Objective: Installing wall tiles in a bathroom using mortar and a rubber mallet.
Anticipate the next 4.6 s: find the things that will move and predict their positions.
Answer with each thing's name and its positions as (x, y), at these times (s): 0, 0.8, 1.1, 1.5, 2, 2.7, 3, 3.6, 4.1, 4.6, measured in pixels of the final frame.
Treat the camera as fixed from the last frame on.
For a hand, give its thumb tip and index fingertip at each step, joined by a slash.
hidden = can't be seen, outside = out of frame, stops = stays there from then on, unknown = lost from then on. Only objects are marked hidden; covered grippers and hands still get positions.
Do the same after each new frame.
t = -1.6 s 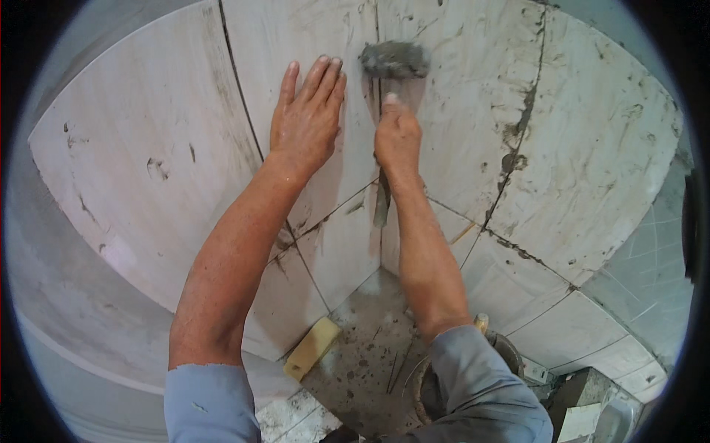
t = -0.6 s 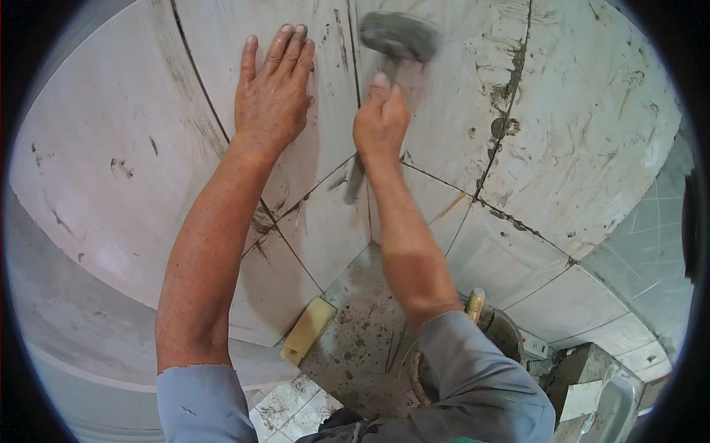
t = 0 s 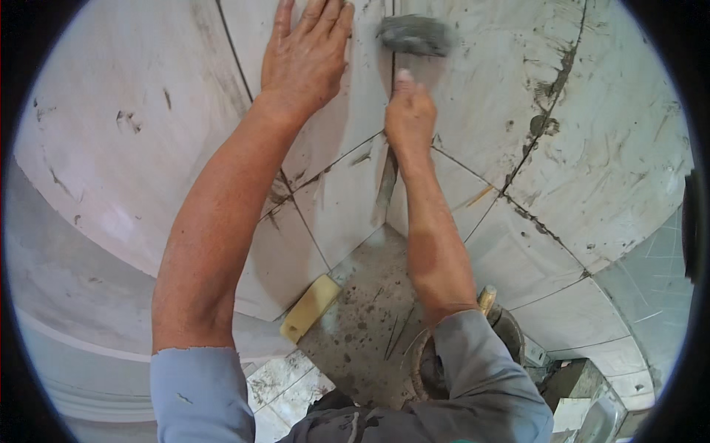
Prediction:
black rubber mallet: (413, 39) (412, 21) (413, 24) (478, 53) (488, 31) outside outside hidden hidden hidden
left hand: (340, 55)/(348, 0) (334, 36)/outside unknown
right hand: (406, 76)/(404, 93) (414, 58)/(418, 79) (419, 60)/(420, 84) (401, 73)/(410, 86) (416, 50)/(420, 70) (412, 19)/(415, 43) (413, 24)/(421, 41) unknown

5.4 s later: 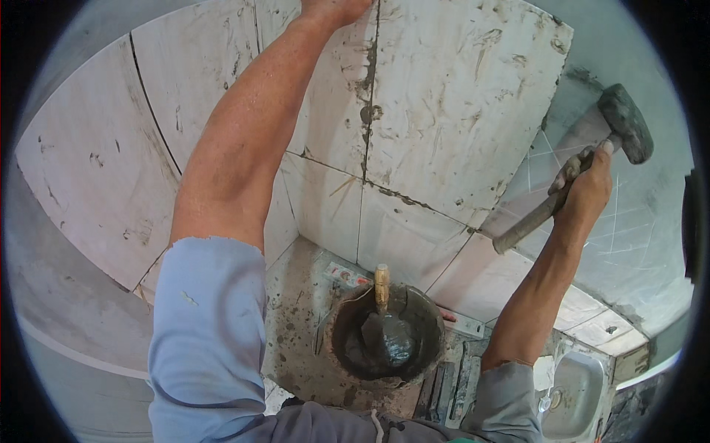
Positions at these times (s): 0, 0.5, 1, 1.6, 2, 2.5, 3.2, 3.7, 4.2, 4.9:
black rubber mallet: (625, 125) (596, 100) (586, 98) (589, 92) (593, 101) (591, 99) (588, 96) (587, 102) hidden outside
right hand: (607, 142)/(579, 155) (587, 129)/(566, 155) (574, 127)/(556, 153) (577, 122)/(559, 151) (578, 127)/(558, 153) unknown

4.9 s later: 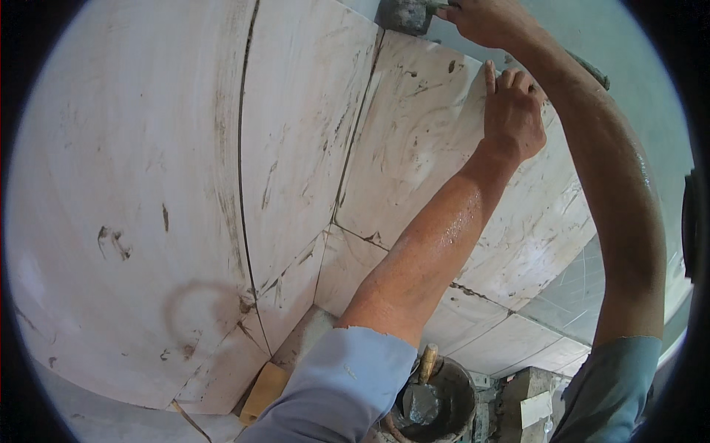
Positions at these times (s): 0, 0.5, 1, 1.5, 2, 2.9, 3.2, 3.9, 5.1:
black rubber mallet: (405, 14) hidden hidden hidden hidden (417, 20) (419, 19) (654, 153) (623, 249)
left hand: (534, 108)/(535, 93) (538, 112)/(541, 96) (539, 114)/(541, 93) (539, 113)/(542, 95) (539, 108)/(543, 93) (538, 103)/(532, 83) (534, 98)/(533, 67) (515, 93)/(525, 88) (501, 112)/(497, 82)
right hand: (461, 13)/(468, 17) (483, 12)/(479, 11) (481, 12)/(466, 7) unknown

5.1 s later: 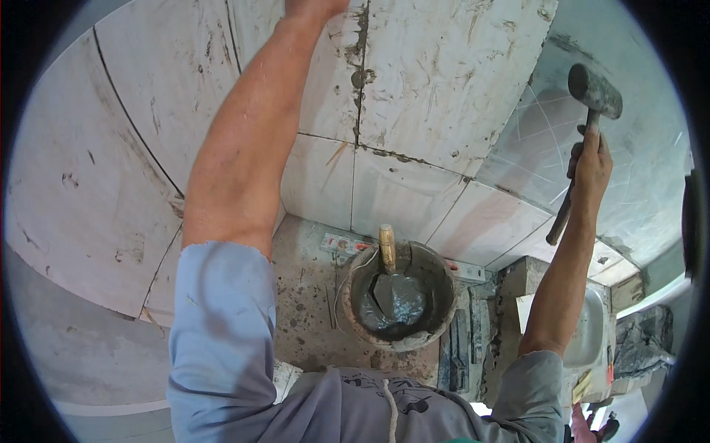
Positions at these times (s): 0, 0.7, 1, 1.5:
black rubber mallet: (595, 94) (521, 211) (480, 275) (374, 408)
left hand: outside (295, 230)/(289, 219) (287, 306)/(286, 292) (250, 389)/(251, 378)
right hand: (593, 124)/(579, 129) (524, 248)/(514, 255) (479, 316)/(471, 318) (371, 425)/(379, 425)

